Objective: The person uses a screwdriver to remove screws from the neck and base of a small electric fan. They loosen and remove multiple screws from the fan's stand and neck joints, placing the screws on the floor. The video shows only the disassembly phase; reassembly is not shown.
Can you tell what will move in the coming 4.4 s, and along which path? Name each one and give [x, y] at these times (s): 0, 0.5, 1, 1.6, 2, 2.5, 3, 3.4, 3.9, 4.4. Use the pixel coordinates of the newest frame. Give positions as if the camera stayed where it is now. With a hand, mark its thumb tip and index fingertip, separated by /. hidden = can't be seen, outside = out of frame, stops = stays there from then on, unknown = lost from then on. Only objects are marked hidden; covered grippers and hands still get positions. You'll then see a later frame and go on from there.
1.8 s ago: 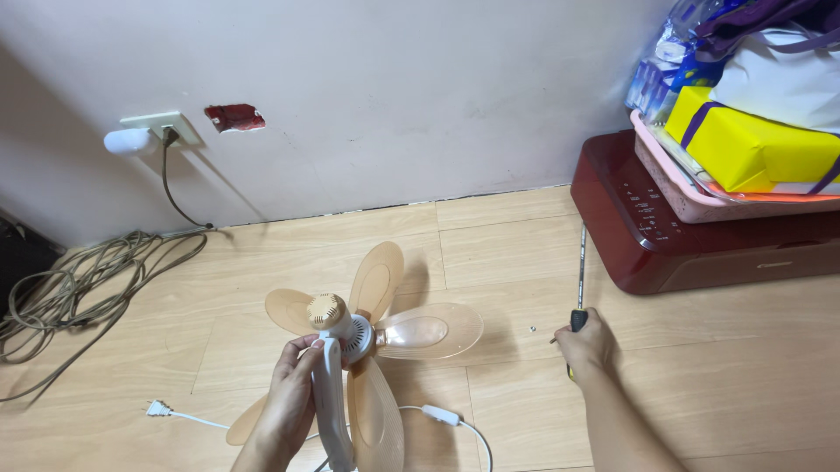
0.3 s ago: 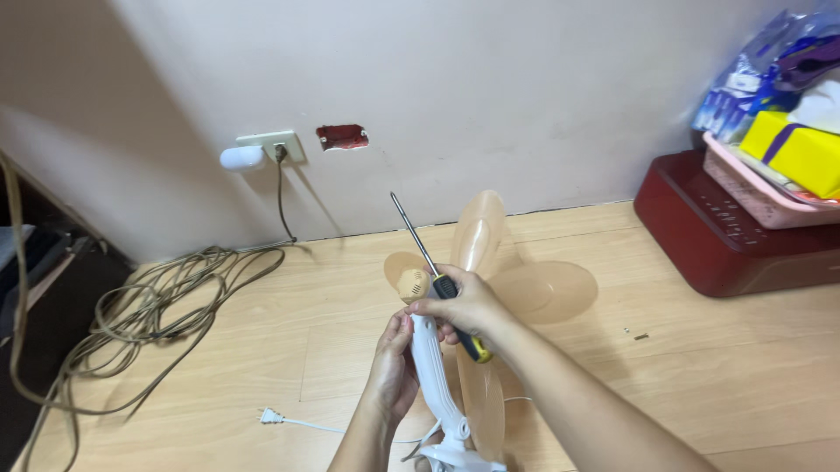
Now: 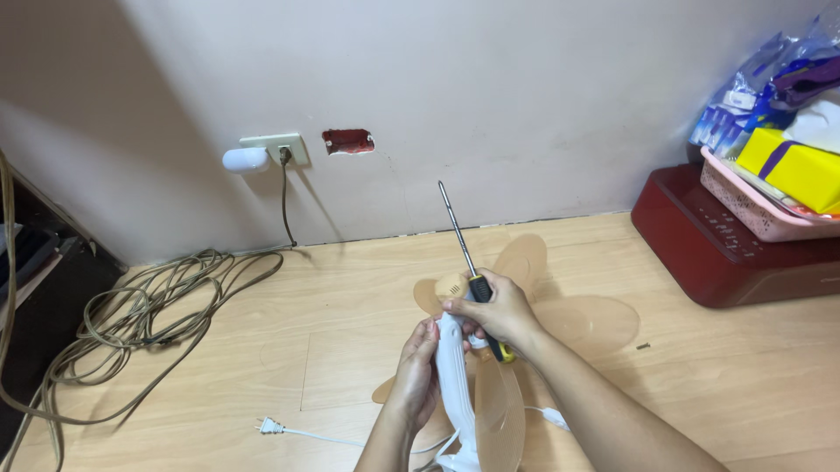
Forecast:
black and yellow screwdriver: [475, 278] [483, 260] [478, 251] [498, 251] [509, 251] [527, 274] [524, 285] [519, 287] [525, 271] [529, 283]
fan head with tan blades: [472, 315] [479, 298] [476, 287] [496, 281] [501, 286] [492, 299] [481, 302] [476, 300] [482, 287] [500, 314]
white fan stand with clip base: [463, 427] [460, 430] [458, 427] [474, 423] [470, 419] [449, 391] [448, 395] [458, 387] [457, 380] [453, 418]
left hand: [429, 322]/[449, 314] [415, 309]/[447, 311] [413, 303]/[439, 302] [450, 299]/[473, 297] [455, 306]/[478, 304] [470, 352]/[466, 310] [473, 399]/[471, 355] [471, 407]/[470, 365] [477, 391]/[474, 346] [466, 345]/[473, 332]
right hand: [445, 303]/[459, 279] [455, 292]/[468, 266] [450, 289]/[466, 252] [473, 285]/[491, 242] [480, 290]/[497, 258] [491, 303]/[504, 270] [490, 315]/[503, 279] [486, 330]/[492, 285] [490, 310]/[499, 269] [495, 301]/[510, 283]

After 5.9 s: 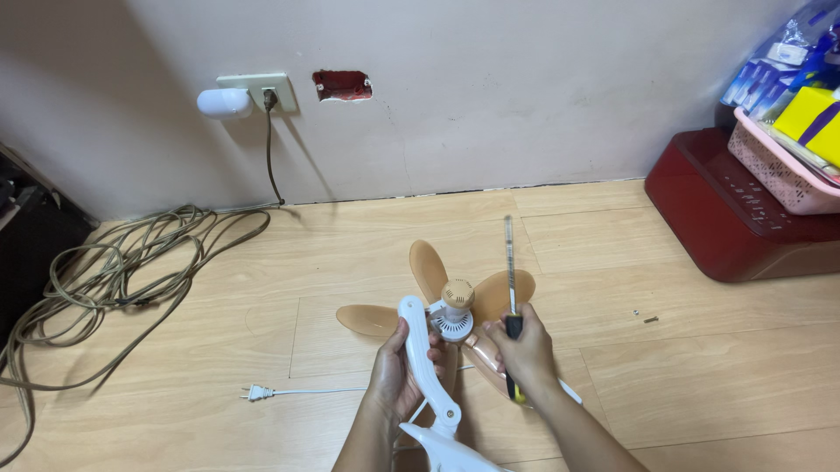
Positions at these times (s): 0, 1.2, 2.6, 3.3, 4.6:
black and yellow screwdriver: [512, 315] [480, 371] [524, 389] [495, 369] [488, 343]
white fan stand with clip base: [446, 416] [456, 404] [428, 384] [429, 367] [439, 368]
left hand: [401, 317]/[427, 320] [394, 375]/[385, 379] [428, 408]/[422, 377] [433, 386]/[424, 364] [450, 391]/[436, 367]
right hand: [484, 322]/[503, 323] [451, 406]/[467, 382] [542, 397]/[536, 382] [523, 376]/[521, 373] [499, 345]/[517, 330]

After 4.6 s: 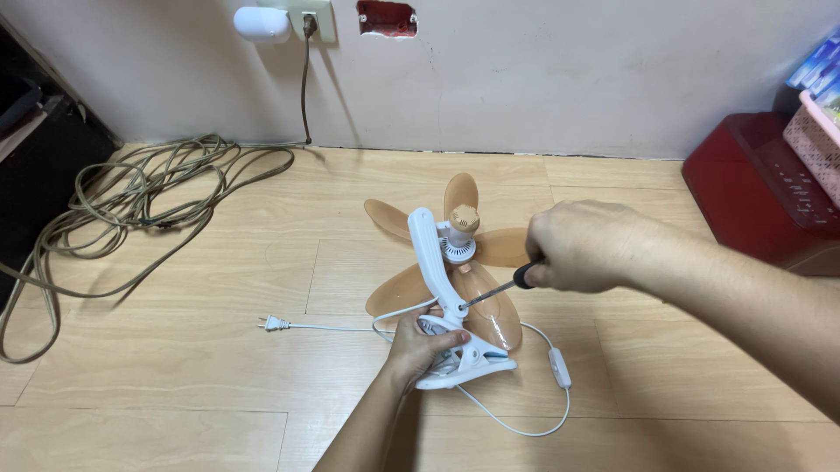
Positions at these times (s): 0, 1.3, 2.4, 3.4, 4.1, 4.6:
right hand: [530, 282]/[549, 272] [572, 277]/[564, 266] [574, 269]/[555, 263] [547, 303]/[549, 267] [530, 266]/[568, 248] [533, 263]/[541, 236]

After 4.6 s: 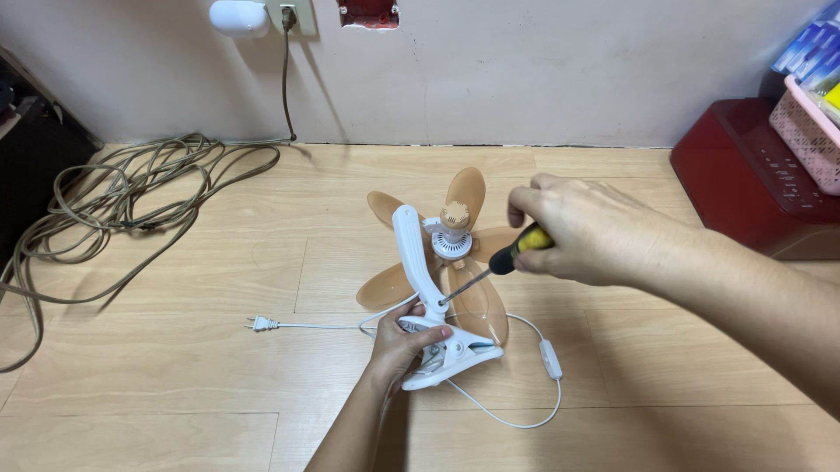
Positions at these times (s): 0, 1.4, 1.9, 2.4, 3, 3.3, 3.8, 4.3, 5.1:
left hand: [448, 333]/[436, 306] [448, 331]/[437, 306] [449, 332]/[437, 308] [448, 333]/[437, 308] [448, 332]/[433, 308] [446, 332]/[430, 306] [449, 332]/[430, 307] [417, 297]/[432, 305] [416, 318]/[423, 305]
right hand: [517, 259]/[525, 232] [503, 255]/[515, 218] [505, 259]/[528, 232] [508, 260]/[520, 226] [495, 258]/[505, 215] [505, 248]/[546, 237] [506, 244]/[541, 243] [498, 246]/[543, 252] [513, 278]/[496, 243]

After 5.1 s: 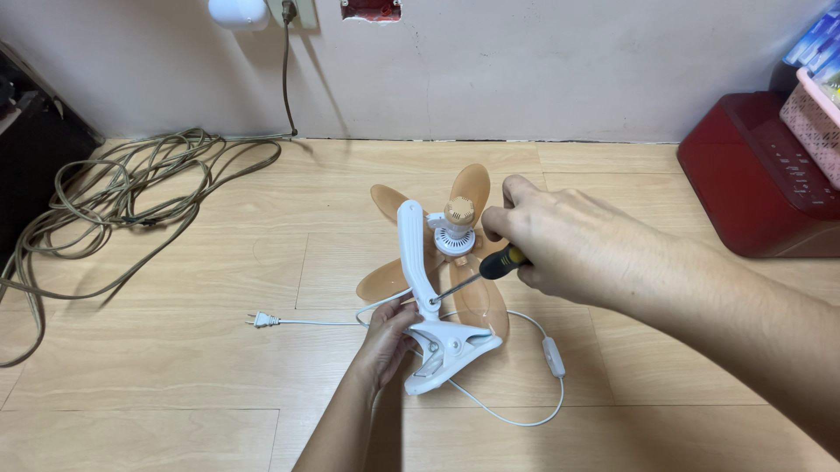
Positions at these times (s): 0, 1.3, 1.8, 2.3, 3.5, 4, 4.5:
black and yellow screwdriver: [486, 270] [470, 288] [465, 281] [467, 277] [451, 263] [466, 253] [465, 253]
right hand: [517, 274]/[500, 238] [481, 281]/[494, 266] [473, 277]/[474, 228] [449, 242]/[494, 222] [453, 243]/[442, 194] [473, 232]/[473, 196] [475, 229]/[460, 192]

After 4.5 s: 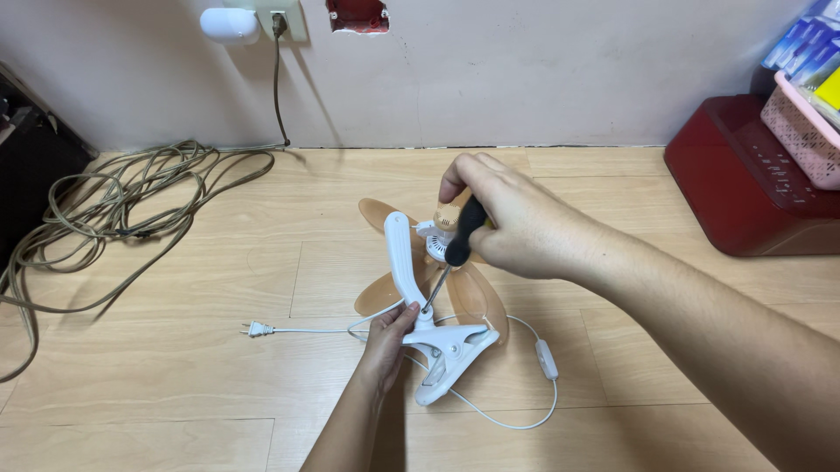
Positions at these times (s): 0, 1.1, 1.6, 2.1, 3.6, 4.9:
black and yellow screwdriver: [454, 257] [366, 350] [382, 329] [411, 215] [461, 273] [441, 283]
white fan stand with clip base: [424, 316] [443, 308] [454, 310] [445, 310] [414, 332] [405, 330]
left hand: [416, 303]/[426, 308] [423, 309]/[428, 287] [464, 315]/[453, 306] [445, 303]/[449, 295] [404, 300]/[422, 301] [388, 297]/[412, 300]
right hand: [463, 233]/[449, 197] [372, 350]/[364, 348] [405, 334]/[400, 316] [437, 251]/[431, 251] [434, 265]/[445, 277] [459, 229]/[487, 223]

